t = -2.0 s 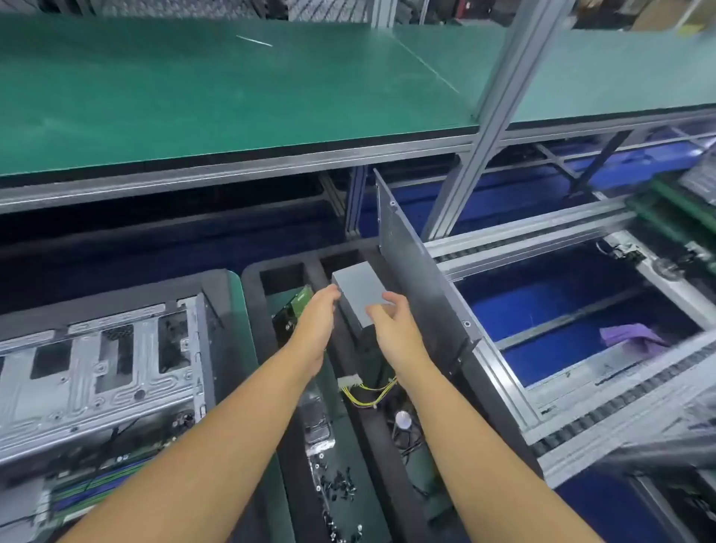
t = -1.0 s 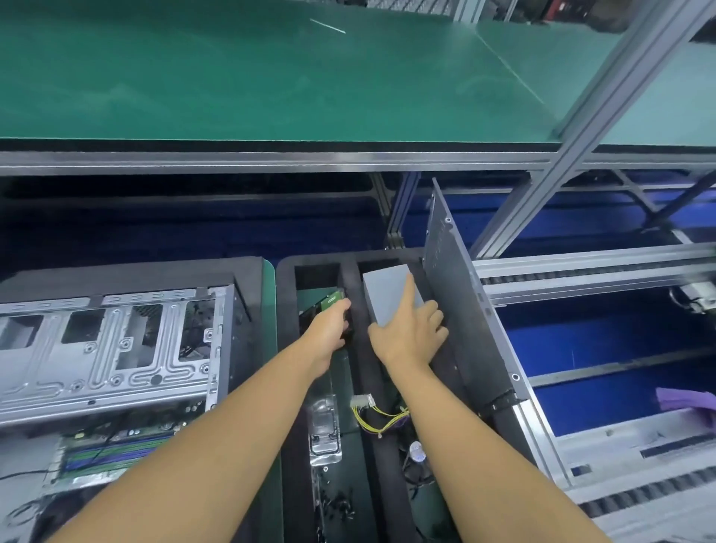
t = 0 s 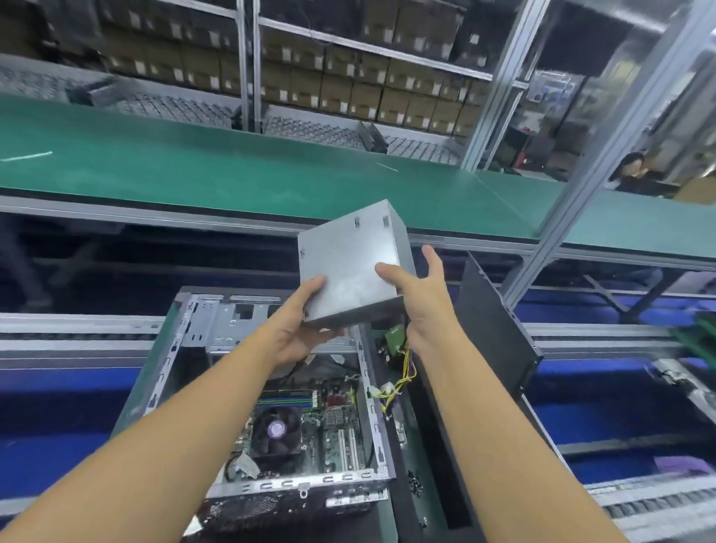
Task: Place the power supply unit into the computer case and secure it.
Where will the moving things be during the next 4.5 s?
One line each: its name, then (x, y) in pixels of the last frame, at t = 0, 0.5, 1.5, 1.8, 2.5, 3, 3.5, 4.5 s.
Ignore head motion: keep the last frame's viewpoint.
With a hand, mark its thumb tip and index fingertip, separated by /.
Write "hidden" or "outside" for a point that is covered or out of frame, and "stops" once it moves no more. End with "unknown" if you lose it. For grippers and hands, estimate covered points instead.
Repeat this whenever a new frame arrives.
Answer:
gray metal power supply unit: (352, 264) (237, 324) (204, 307) (235, 315) (255, 306) (230, 320) (269, 383) (214, 409)
left hand: (333, 282)/(337, 291) (204, 318)/(227, 327) (214, 363)/(144, 300) (226, 364)/(178, 288) (183, 298)/(156, 287) (178, 309)/(233, 323) (211, 329)/(246, 340) (207, 339)/(210, 340)
right hand: (376, 269)/(421, 247) (293, 309)/(292, 320) (290, 361)/(282, 340) (298, 324)/(299, 308) (252, 303)/(316, 255) (231, 339)/(275, 305) (265, 367)/(309, 310) (196, 371)/(256, 339)

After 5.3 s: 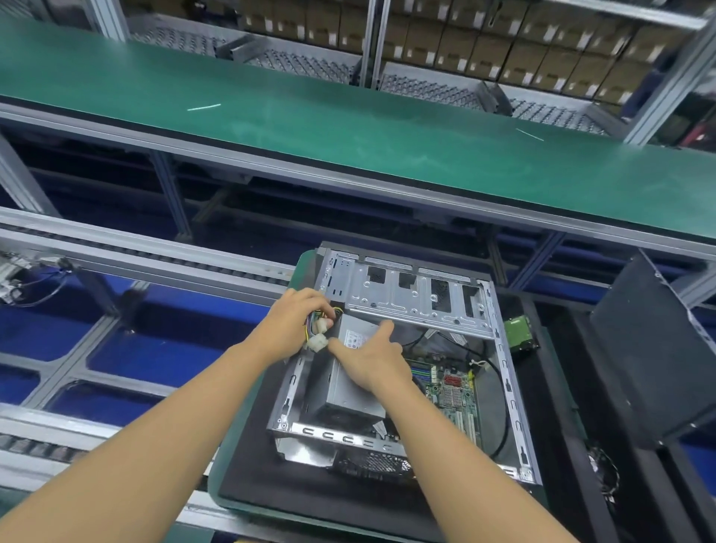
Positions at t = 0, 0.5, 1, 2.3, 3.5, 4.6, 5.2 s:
gray metal power supply unit: (347, 375) (340, 366) (333, 365) (331, 370) stops
left hand: (311, 327)/(331, 318) (300, 323)/(325, 302) (322, 333)/(306, 305) (327, 332)/(322, 312) (322, 327)/(317, 307) (314, 324)/(316, 314) (316, 339)/(319, 301)
right hand: (329, 338)/(380, 329) (328, 329)/(375, 315) (333, 342)/(364, 323) (329, 355)/(354, 327) (321, 349)/(355, 325) (313, 345)/(347, 340) (319, 350)/(340, 338)

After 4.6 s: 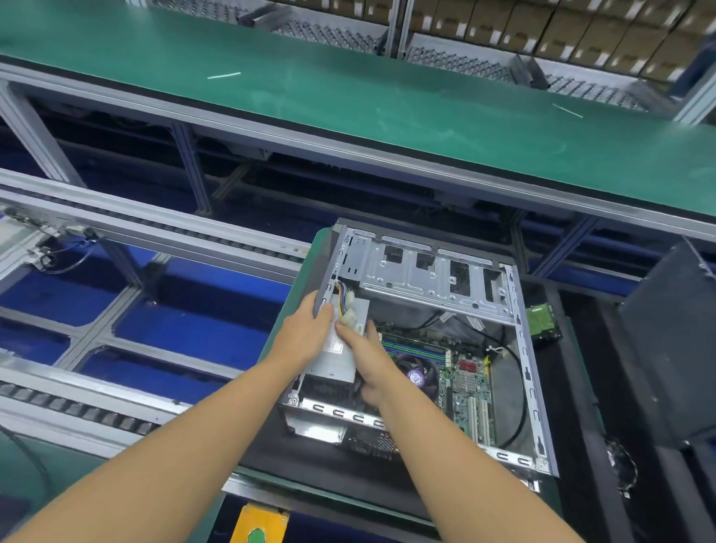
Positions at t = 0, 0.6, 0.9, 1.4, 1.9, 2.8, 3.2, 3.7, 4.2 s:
gray metal power supply unit: (337, 349) (342, 352) (344, 350) (335, 364) (334, 369) (344, 371) stops
left hand: (328, 301)/(331, 290) (330, 315)/(333, 277) (347, 368)/(341, 311) (320, 419)/(334, 340) (335, 429)/(333, 325) (344, 427)/(342, 317) (348, 429)/(345, 318) (346, 428)/(363, 322) (343, 427)/(372, 356)
right hand: (327, 321)/(361, 319) (332, 327)/(354, 317) (333, 328)/(349, 314) (331, 351)/(338, 332) (331, 353)/(333, 335) (339, 323)/(331, 330) (345, 318)/(335, 343) (355, 355)/(362, 324) (380, 392)/(375, 387)

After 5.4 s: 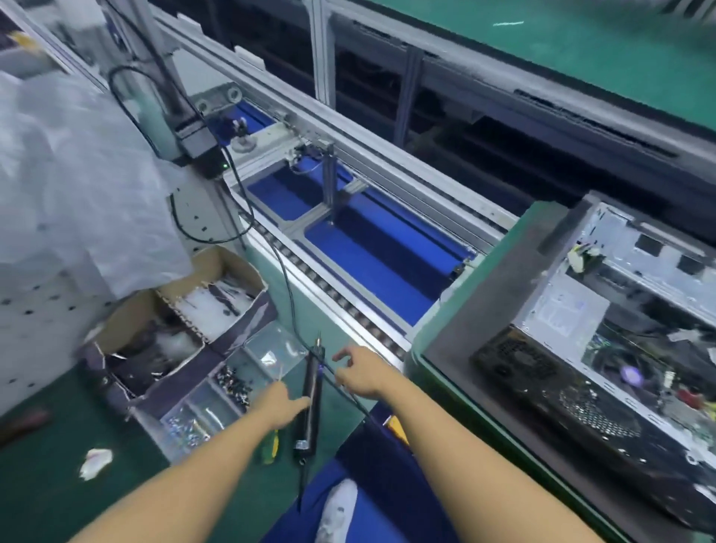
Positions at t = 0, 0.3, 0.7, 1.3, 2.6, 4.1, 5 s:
black corded electric screwdriver: (310, 401) (310, 400) (310, 422) (326, 415) outside outside outside
left hand: (310, 398)/(288, 402) (326, 410)/(304, 405) (323, 436)/(315, 433) (335, 420)/(340, 409) outside outside outside
right hand: (341, 374)/(335, 360) (347, 382)/(342, 372) (314, 406)/(326, 379) (311, 455)/(322, 385) outside outside outside

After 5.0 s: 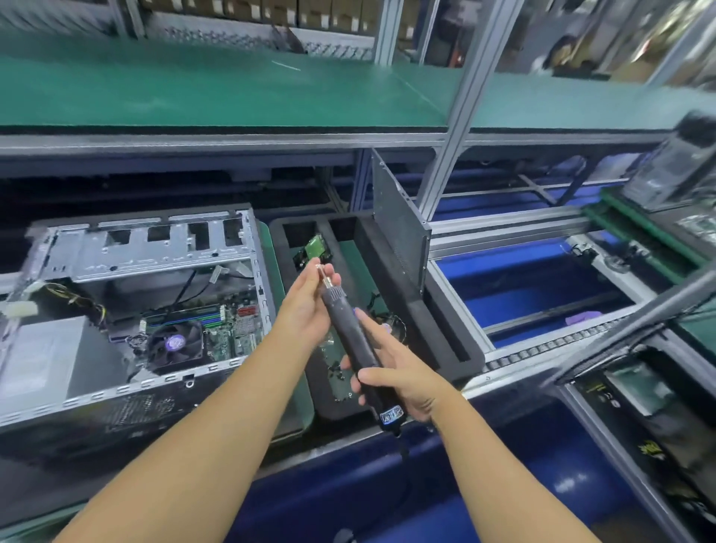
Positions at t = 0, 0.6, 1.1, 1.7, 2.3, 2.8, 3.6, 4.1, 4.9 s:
gray metal power supply unit: (54, 364) (54, 364) (54, 364) (54, 364) (54, 364) (89, 329) (112, 335) stops
black corded electric screwdriver: (360, 353) (258, 412) (221, 432) (181, 448) (137, 476) (94, 525) outside outside outside
small screw: (320, 268) (208, 304) (163, 324) (129, 333) (55, 360) (41, 405) (20, 458) (4, 454) (6, 453)
left hand: (316, 266)/(324, 260) (205, 304)/(213, 298) (159, 321)/(171, 316) (119, 335)/(139, 322) (82, 368)/(105, 367) (65, 442)/(68, 348) (59, 430)/(96, 339) (64, 424)/(91, 350) (65, 425)/(90, 353)
right hand: (353, 379)/(349, 314) (242, 447)/(246, 356) (205, 464)/(207, 373) (159, 491)/(172, 382) (123, 507)/(121, 407) outside/(90, 450) outside/(77, 506) outside/(62, 496) outside/(56, 496)

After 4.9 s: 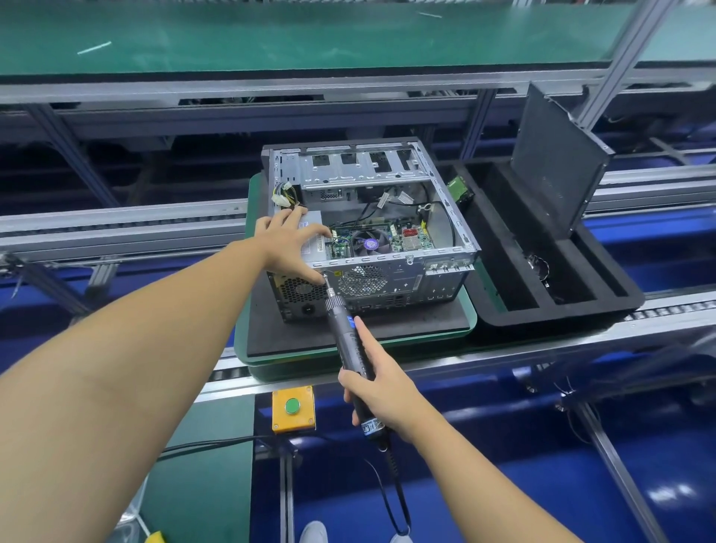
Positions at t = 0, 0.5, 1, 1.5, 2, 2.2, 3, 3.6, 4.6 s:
gray metal power supply unit: (311, 241) (311, 239) (311, 241) (311, 240) (313, 242) (313, 241) (313, 242) (314, 242) (301, 230)
black corded electric screwdriver: (352, 359) (352, 357) (339, 358) (339, 357) (340, 356) (339, 357) (338, 357) (339, 358) (346, 359)
left hand: (324, 281)/(329, 237) (328, 280)/(330, 237) (316, 281)/(330, 237) (320, 282)/(328, 239) (315, 281)/(327, 242) (317, 281)/(327, 243) (318, 283)/(328, 243) (320, 283)/(328, 245) (308, 278)/(314, 267)
right hand: (339, 375)/(354, 310) (339, 374)/(352, 310) (322, 366)/(344, 312) (322, 367)/(346, 313) (323, 366)/(345, 312) (323, 367)/(345, 312) (322, 367)/(343, 315) (320, 363)/(341, 312) (330, 368)/(346, 314)

